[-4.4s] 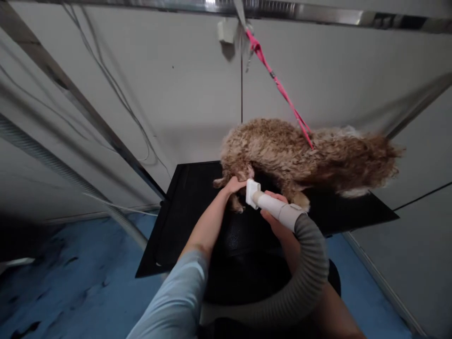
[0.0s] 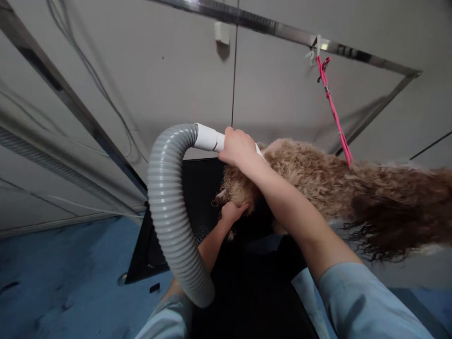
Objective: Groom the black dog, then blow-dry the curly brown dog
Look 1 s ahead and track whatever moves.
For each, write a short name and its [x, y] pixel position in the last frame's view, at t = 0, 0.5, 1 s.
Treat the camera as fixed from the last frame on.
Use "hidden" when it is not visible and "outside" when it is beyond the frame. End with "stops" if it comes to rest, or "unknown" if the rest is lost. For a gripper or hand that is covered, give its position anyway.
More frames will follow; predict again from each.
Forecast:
grey ribbed dryer hose with white nozzle: [205, 137] [270, 167] [369, 213]

